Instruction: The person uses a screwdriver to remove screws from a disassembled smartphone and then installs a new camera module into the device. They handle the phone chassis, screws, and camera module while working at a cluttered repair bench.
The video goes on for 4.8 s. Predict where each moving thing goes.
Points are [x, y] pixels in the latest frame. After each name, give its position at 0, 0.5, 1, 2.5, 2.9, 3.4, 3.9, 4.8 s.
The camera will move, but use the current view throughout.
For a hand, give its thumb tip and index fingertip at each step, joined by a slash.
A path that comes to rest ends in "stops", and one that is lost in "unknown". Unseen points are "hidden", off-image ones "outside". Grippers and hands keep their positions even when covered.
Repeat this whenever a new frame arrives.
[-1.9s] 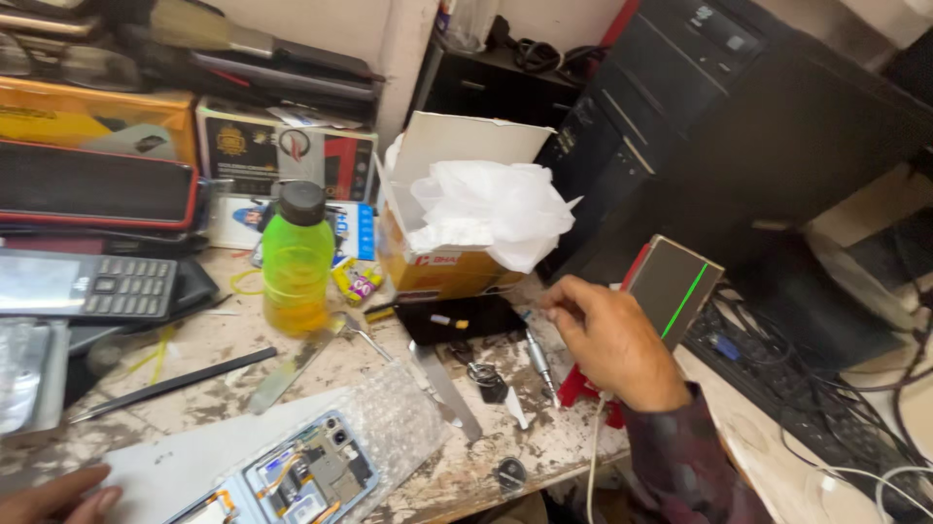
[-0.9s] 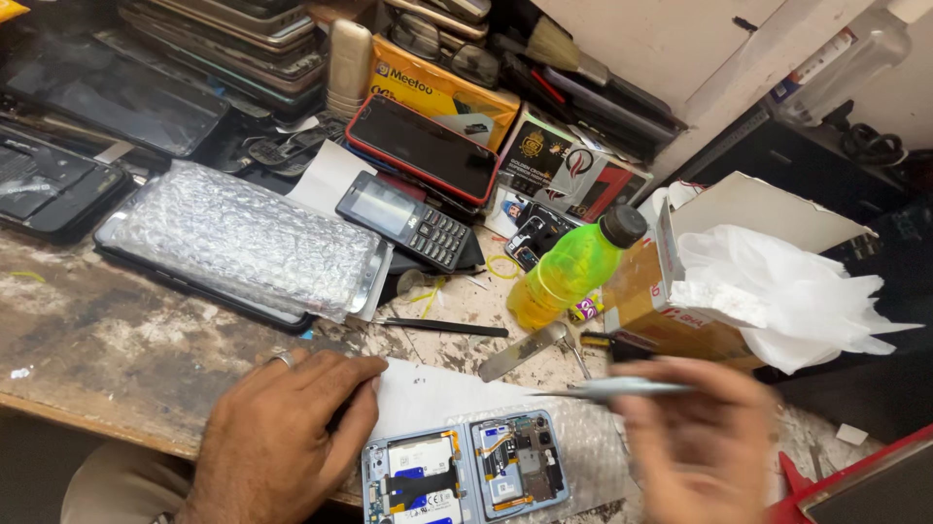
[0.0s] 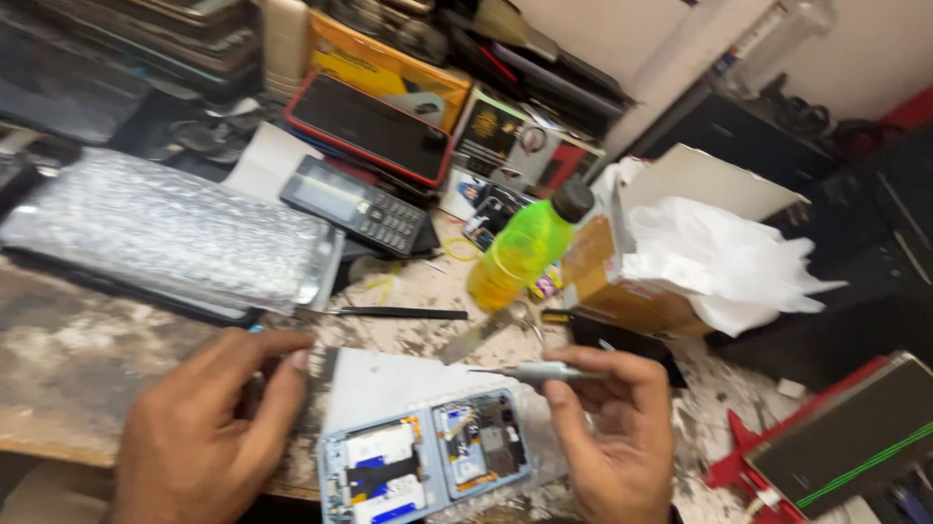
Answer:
silver precision screwdriver: [547, 373] [604, 464] [576, 464] hidden [554, 431] [548, 427] [547, 429] [556, 421]
left hand: [300, 364]/[299, 337] [471, 518]/[476, 456] outside/[480, 450] outside/[483, 456] outside/[480, 458] outside/[480, 459] outside/[483, 456] outside/[481, 452]
right hand: [557, 389]/[588, 359] [614, 479]/[644, 475] [579, 478]/[606, 476] [546, 445]/[565, 430] [549, 445]/[578, 420] [555, 446]/[559, 416] [557, 452]/[541, 421] [554, 432]/[547, 398]

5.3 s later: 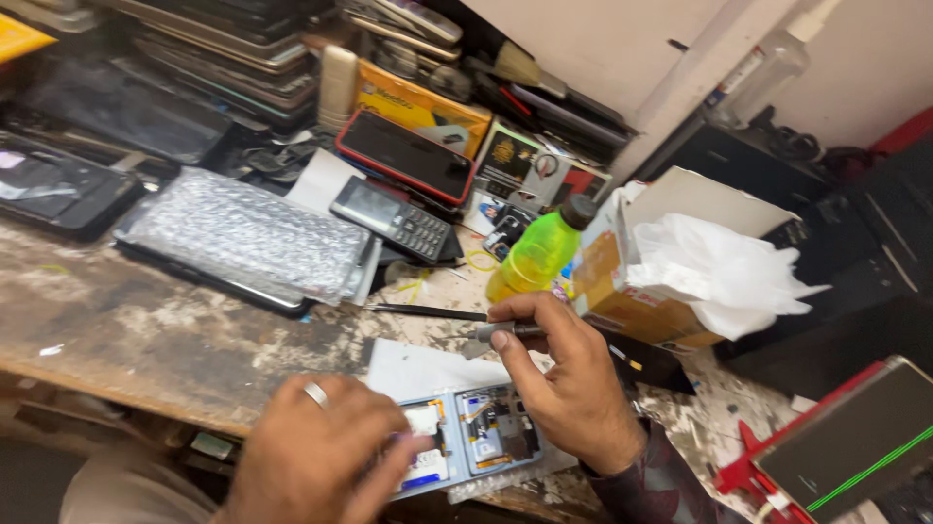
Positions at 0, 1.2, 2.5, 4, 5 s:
silver precision screwdriver: [503, 332] [586, 395] [539, 417] hidden hidden
left hand: [411, 446]/[395, 430] [377, 394]/[367, 384] [507, 506]/[483, 417] [504, 503]/[490, 412] [501, 504]/[492, 410]
right hand: [499, 339]/[502, 315] [579, 410]/[594, 389] [550, 440]/[556, 427] [514, 376]/[505, 345] [514, 380]/[512, 346]

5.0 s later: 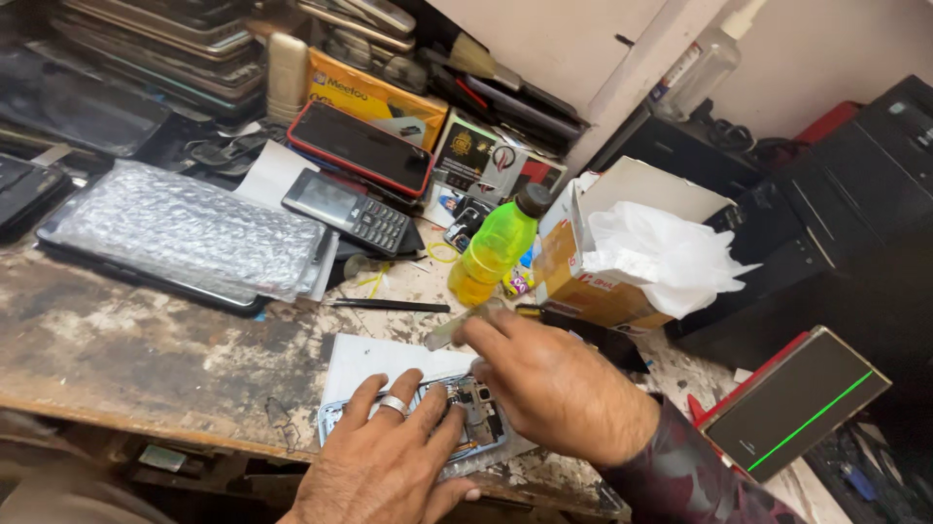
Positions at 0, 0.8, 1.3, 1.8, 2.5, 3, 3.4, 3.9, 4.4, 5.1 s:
silver precision screwdriver: hidden hidden [456, 340] [430, 345] [442, 348] [450, 350] stops
left hand: [467, 493]/[456, 402] [465, 497]/[452, 408] [383, 436]/[375, 395] [333, 395]/[323, 372] [355, 368]/[355, 334] [375, 360]/[374, 352] stops
right hand: [476, 370]/[473, 337] [468, 379]/[459, 352] [440, 345]/[449, 324] [418, 351]/[426, 329] [433, 352]/[440, 331] [442, 356]/[448, 337] [440, 362]/[448, 339] stops

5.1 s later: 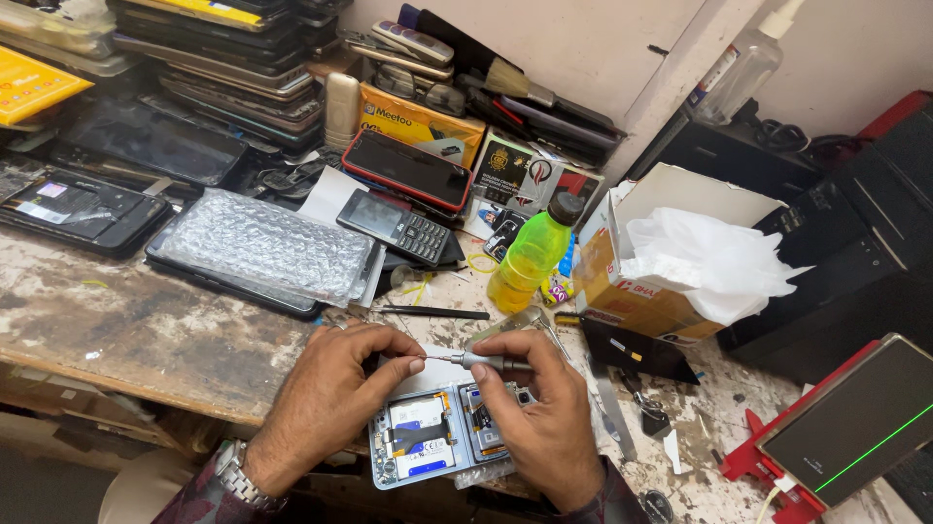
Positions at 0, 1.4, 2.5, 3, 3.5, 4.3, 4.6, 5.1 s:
silver precision screwdriver: [487, 361] [558, 445] hidden hidden hidden hidden hidden [581, 386]
left hand: [415, 364]/[413, 358] [472, 469]/[497, 438] [455, 476]/[493, 442] [453, 472]/[499, 426] [455, 470]/[494, 432] [457, 466]/[498, 424] [451, 466]/[484, 434] [445, 378]/[456, 375]
right hand: [479, 368]/[484, 347] [569, 468]/[562, 432] [544, 453]/[518, 420] [542, 439]/[535, 409] [536, 434]/[525, 401] [536, 430]/[527, 396] [539, 440]/[517, 408] [585, 384]/[588, 371]

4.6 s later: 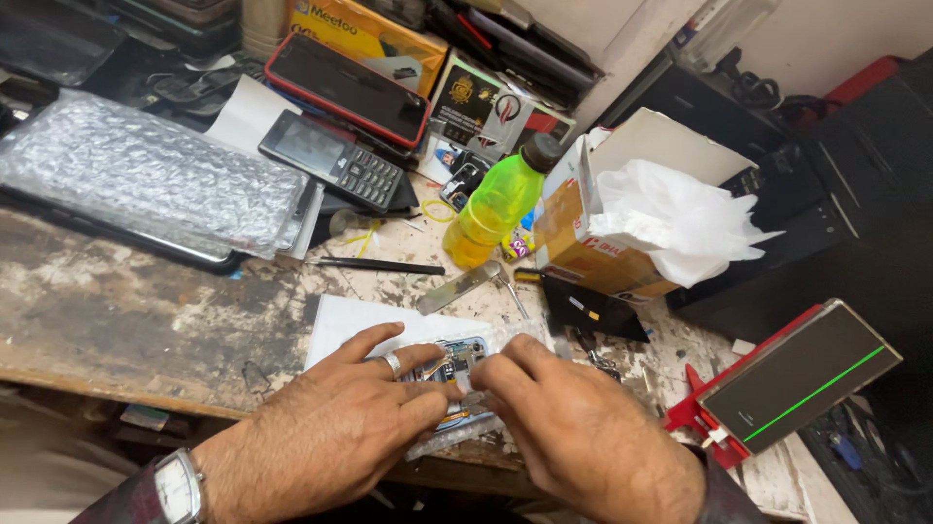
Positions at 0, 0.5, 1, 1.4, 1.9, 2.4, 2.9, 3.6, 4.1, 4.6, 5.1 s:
silver precision screwdriver: hidden [545, 353] [452, 307] [436, 310] [437, 311] [439, 311] [507, 341] [540, 426] [537, 423] [536, 421] hidden
left hand: [401, 439]/[439, 404] [397, 346]/[408, 341] [355, 290]/[377, 283] [354, 290]/[376, 282] [354, 291]/[376, 284] [353, 290]/[372, 286] [361, 300]/[376, 301] [429, 440]/[447, 423] stops
right hand: [500, 413]/[478, 379] [550, 351]/[554, 337] [460, 326]/[468, 303] [441, 325]/[452, 315] [442, 328]/[454, 314] [443, 329]/[458, 316] [519, 361]/[533, 349] [553, 447]/[561, 433] [550, 449]/[554, 432] [548, 449]/[551, 432] [530, 424]/[516, 393]

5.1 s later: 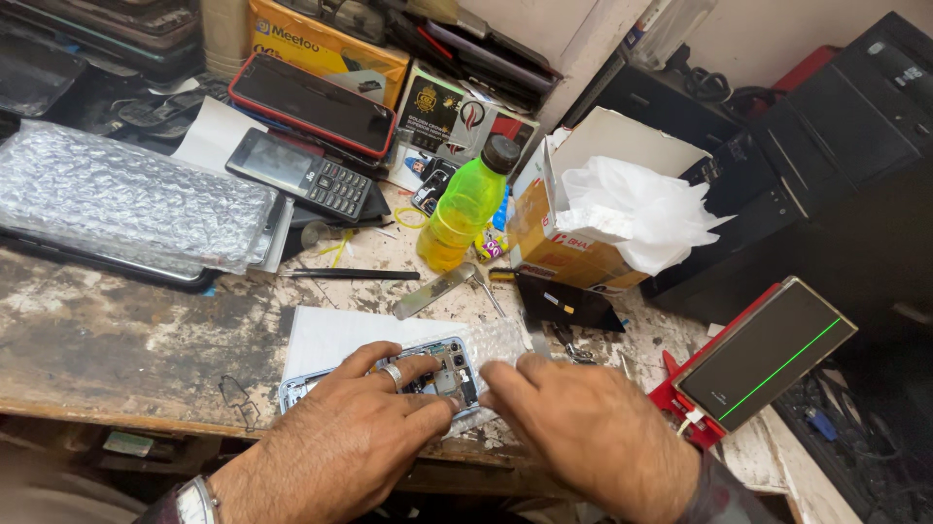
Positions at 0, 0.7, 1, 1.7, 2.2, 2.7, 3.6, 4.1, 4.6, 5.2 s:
silver precision screwdriver: hidden hidden hidden hidden [537, 373] [473, 380] [468, 388] [459, 392] [503, 386] [499, 387]
left hand: [408, 444]/[427, 421] [405, 443]/[435, 417] [406, 443]/[428, 420] [405, 443]/[433, 417] [391, 366]/[409, 353] [373, 355]/[394, 349] [373, 362]/[383, 357] [370, 366]/[381, 361] [376, 382]/[393, 338] [423, 471]/[436, 394]
right hand: [510, 420]/[496, 391] [506, 412]/[484, 380] [501, 408]/[489, 377] [497, 408]/[478, 368] [529, 381]/[540, 358] [473, 394]/[508, 381] [467, 400]/[499, 391] [458, 404]/[489, 394] [498, 399]/[534, 389] [509, 405]/[506, 379]

